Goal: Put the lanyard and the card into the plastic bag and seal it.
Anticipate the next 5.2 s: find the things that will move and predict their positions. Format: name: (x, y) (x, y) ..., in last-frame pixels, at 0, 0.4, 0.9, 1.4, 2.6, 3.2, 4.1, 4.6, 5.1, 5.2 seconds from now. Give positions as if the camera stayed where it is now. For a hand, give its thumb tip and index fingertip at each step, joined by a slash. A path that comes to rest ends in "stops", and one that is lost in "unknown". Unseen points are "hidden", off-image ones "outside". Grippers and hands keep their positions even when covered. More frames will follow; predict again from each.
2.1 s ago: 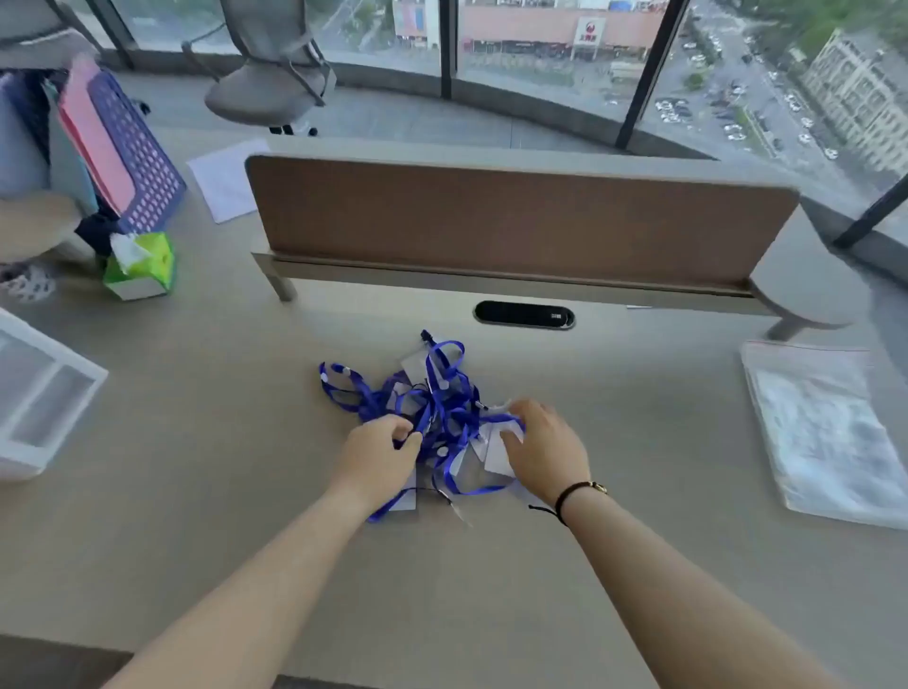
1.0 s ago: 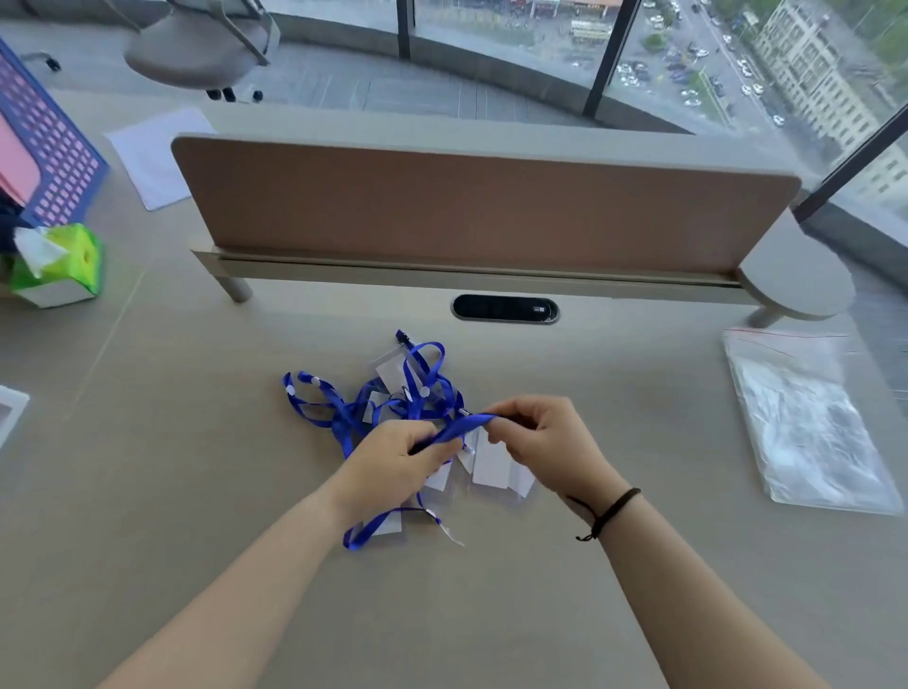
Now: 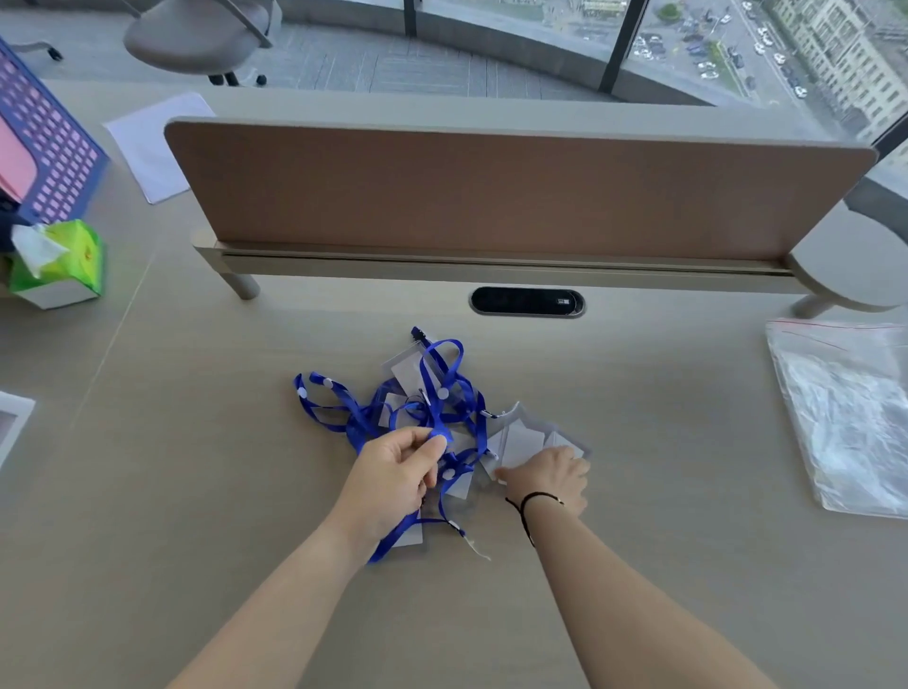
blue lanyard: (438, 438) (442, 426) (503, 426) (504, 445) (510, 426) (501, 452) (730, 462) (843, 388) (831, 379) (850, 381)
white card in clear holder: (522, 445) (527, 452) (509, 452) (489, 449) (505, 426) (486, 463) (727, 477) (842, 399) (833, 390) (851, 390)
left hand: (440, 441)/(449, 450) (440, 424)/(459, 433) (474, 432)/(498, 425) (466, 481)/(471, 499) (476, 475)/(475, 468) (457, 458)/(481, 438) (747, 457)/(717, 431) (852, 379)/(831, 367) (837, 367)/(820, 359) (855, 369)/(839, 358)
right hand: (491, 470)/(552, 469) (534, 467)/(535, 469) (511, 442)/(494, 456) (512, 436)/(500, 451) (528, 417)/(502, 423) (505, 450)/(486, 450) (752, 465)/(752, 458) (904, 363)/(881, 383) (851, 362)/(848, 357) (856, 365)/(854, 361)

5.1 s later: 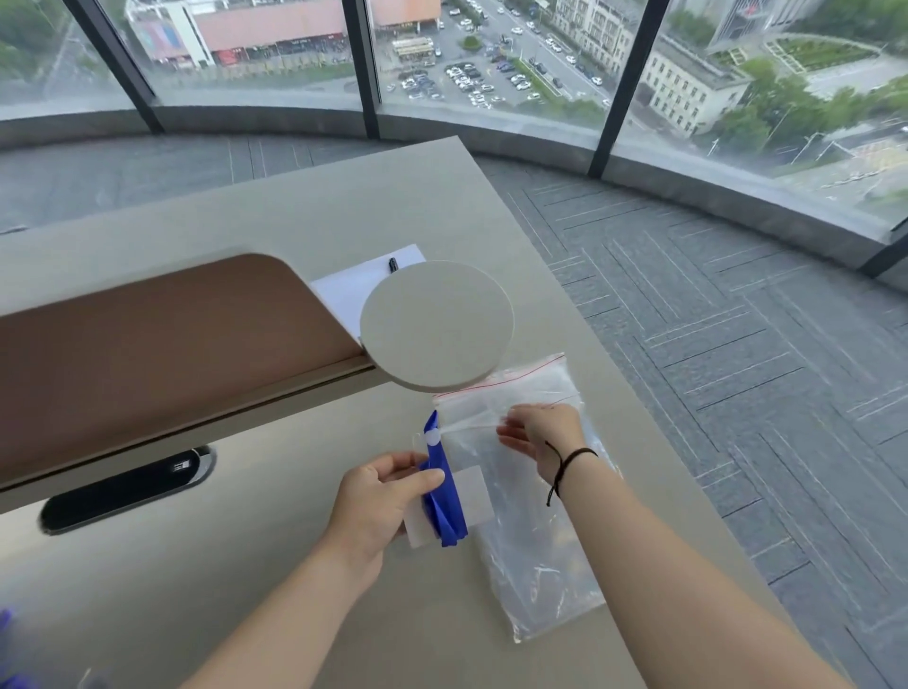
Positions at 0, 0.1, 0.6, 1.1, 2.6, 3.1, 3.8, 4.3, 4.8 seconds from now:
blue lanyard: (443, 493) (451, 495) (319, 625) outside outside outside outside outside outside
white card in clear holder: (448, 506) (456, 507) (337, 646) outside outside outside outside outside outside
clear zip bag: (528, 497) (532, 501) (390, 666) outside outside outside outside outside outside
left hand: (440, 478)/(432, 465) (448, 480)/(440, 464) (302, 615)/(318, 572) outside outside outside outside outside outside
right hand: (512, 423)/(507, 418) (507, 434)/(507, 427) (349, 592)/(349, 604) outside outside outside outside outside outside

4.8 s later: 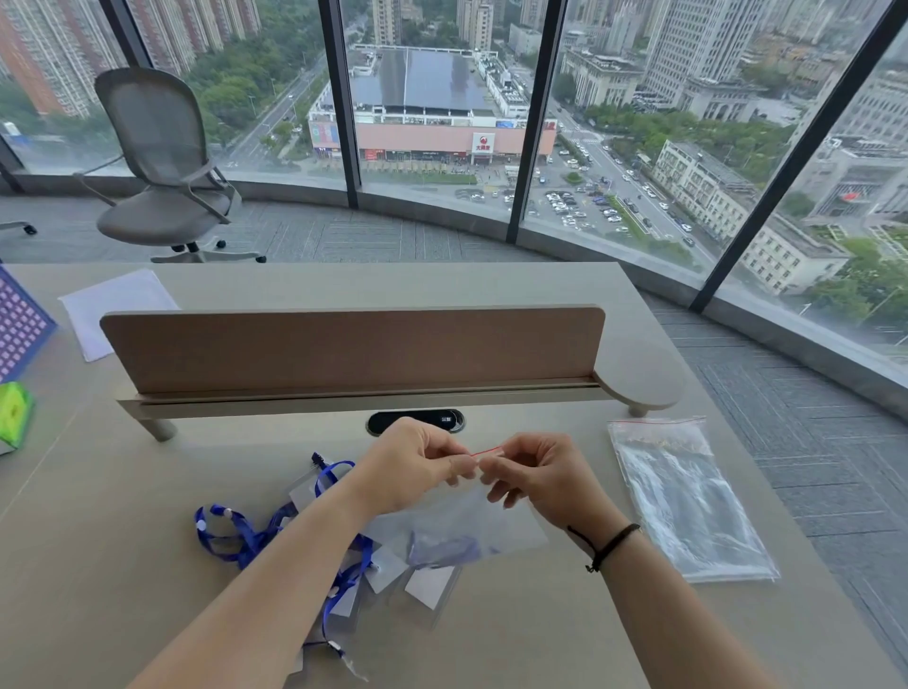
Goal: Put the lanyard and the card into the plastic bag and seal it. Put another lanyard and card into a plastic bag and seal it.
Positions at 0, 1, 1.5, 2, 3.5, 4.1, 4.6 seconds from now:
blue lanyard: (444, 548) (455, 564) (482, 538) (536, 557) (512, 522) stops
white card in clear holder: (440, 543) (452, 558) (483, 527) (531, 543) (520, 529) stops
clear zip bag: (461, 514) (469, 528) (492, 509) (564, 500) (539, 490) stops
blue lanyard: hidden hidden hidden hidden hidden (331, 576) (327, 601)
left hand: (475, 463)/(476, 471) (465, 471)/(459, 485) (413, 479)/(412, 491) (497, 426)/(491, 439) (390, 496)/(389, 493) (313, 588)/(313, 575) (327, 617)/(317, 622)
right hand: (481, 460)/(486, 470) (484, 468)/(499, 483) (560, 466)/(566, 480) (607, 421)/(609, 430) (445, 523)/(444, 502) (364, 573)/(362, 562) (369, 565)/(366, 552)

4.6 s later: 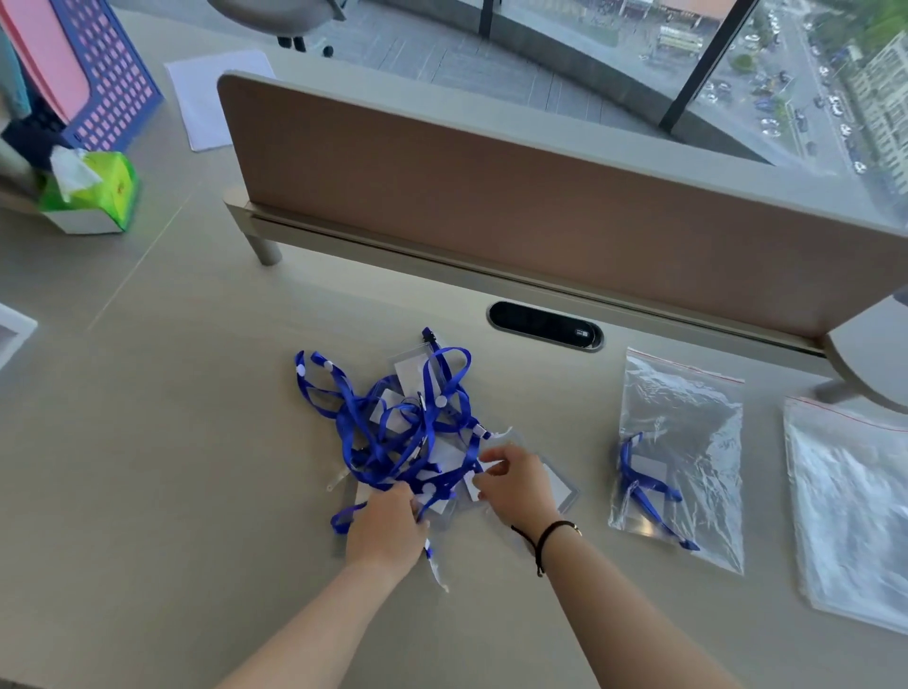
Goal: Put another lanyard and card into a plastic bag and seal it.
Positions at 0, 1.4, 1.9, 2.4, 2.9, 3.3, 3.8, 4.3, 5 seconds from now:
blue lanyard: (426, 494) (477, 457) (537, 429) (531, 414) (614, 484) (719, 454) (870, 499) outside (837, 428)
white card in clear holder: (548, 490) (528, 504) (532, 485) (542, 489) (609, 461) (719, 462) (900, 495) outside (848, 465)
left hand: (423, 510)/(413, 512) (483, 445)/(498, 456) (529, 352)/(553, 345) (530, 338)/(543, 318) (541, 363)/(599, 442) (745, 506)/(727, 524) (824, 497)/(855, 523) outside (855, 438)/(853, 445)
right hand: (483, 478)/(480, 462) (515, 514)/(555, 485) (531, 458)/(504, 468) (502, 513)/(502, 476) (627, 447)/(617, 441) (732, 455)/(742, 469) outside outside (896, 441)/(886, 410)

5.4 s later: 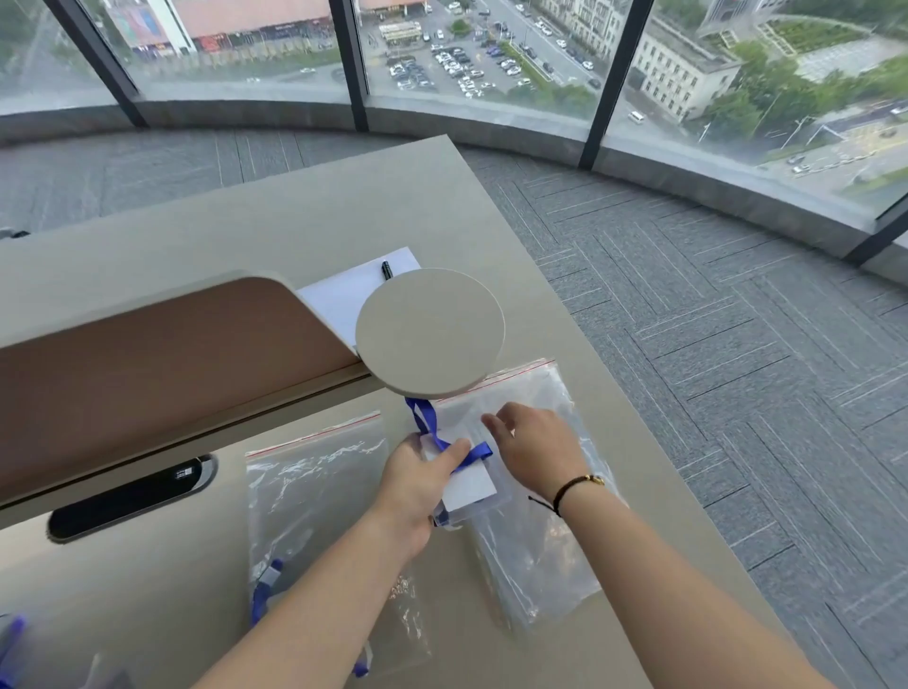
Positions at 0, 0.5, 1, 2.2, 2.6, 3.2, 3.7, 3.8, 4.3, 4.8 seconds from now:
blue lanyard: (443, 438) (321, 634) outside outside outside outside outside outside outside hidden
white card in clear holder: (464, 482) (328, 668) outside outside outside outside outside outside outside hidden
clear zip bag: (528, 497) (430, 609) outside outside outside outside outside outside outside outside
left hand: (471, 440)/(460, 441) (351, 663)/(380, 657) outside outside outside outside outside outside unknown
right hand: (487, 413)/(498, 430) (418, 612)/(374, 592) outside outside outside outside outside outside outside unknown

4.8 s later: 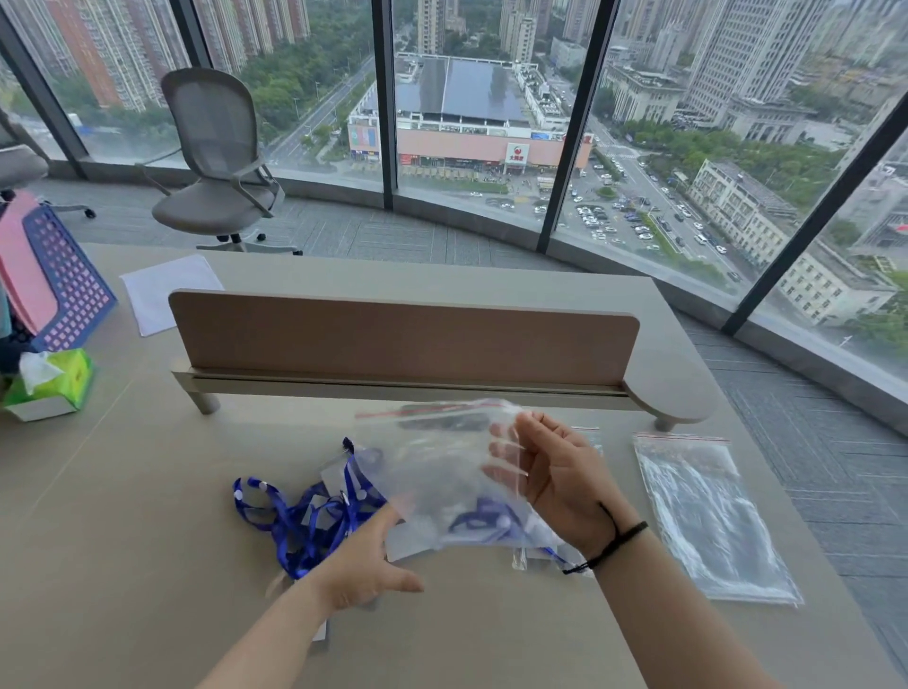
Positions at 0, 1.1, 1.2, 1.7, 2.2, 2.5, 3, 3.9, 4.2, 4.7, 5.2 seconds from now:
blue lanyard: (485, 520) (469, 575) (489, 567) (477, 556) (475, 547) (482, 539) (481, 536) (490, 526) (517, 551) (554, 510) (547, 535)
white card in clear holder: hidden (479, 557) (490, 549) (477, 545) hidden hidden hidden hidden (512, 545) (551, 499) (550, 525)
clear zip bag: (447, 472) (461, 527) (466, 532) (477, 523) (485, 516) (489, 511) (488, 509) (501, 501) (548, 508) (572, 480) (563, 491)
left hand: (430, 588)/(422, 498) (397, 602)/(379, 573) (420, 526)/(390, 478) (489, 470)/(489, 474) (490, 462)/(494, 467) (494, 456)/(502, 462) (497, 459)/(501, 464) (427, 466)/(425, 476) (481, 441)/(476, 452) (526, 414)/(518, 402) (556, 471)/(550, 443)
right hand: (516, 420)/(507, 426) (519, 456)/(520, 462) (503, 465)/(507, 471) (497, 474)/(499, 477) (499, 466)/(501, 471) (502, 462)/(506, 466) (505, 465)/(510, 467) (577, 479)/(582, 482) (629, 466)/(636, 470) (621, 419)/(618, 419) (568, 462)/(571, 434)

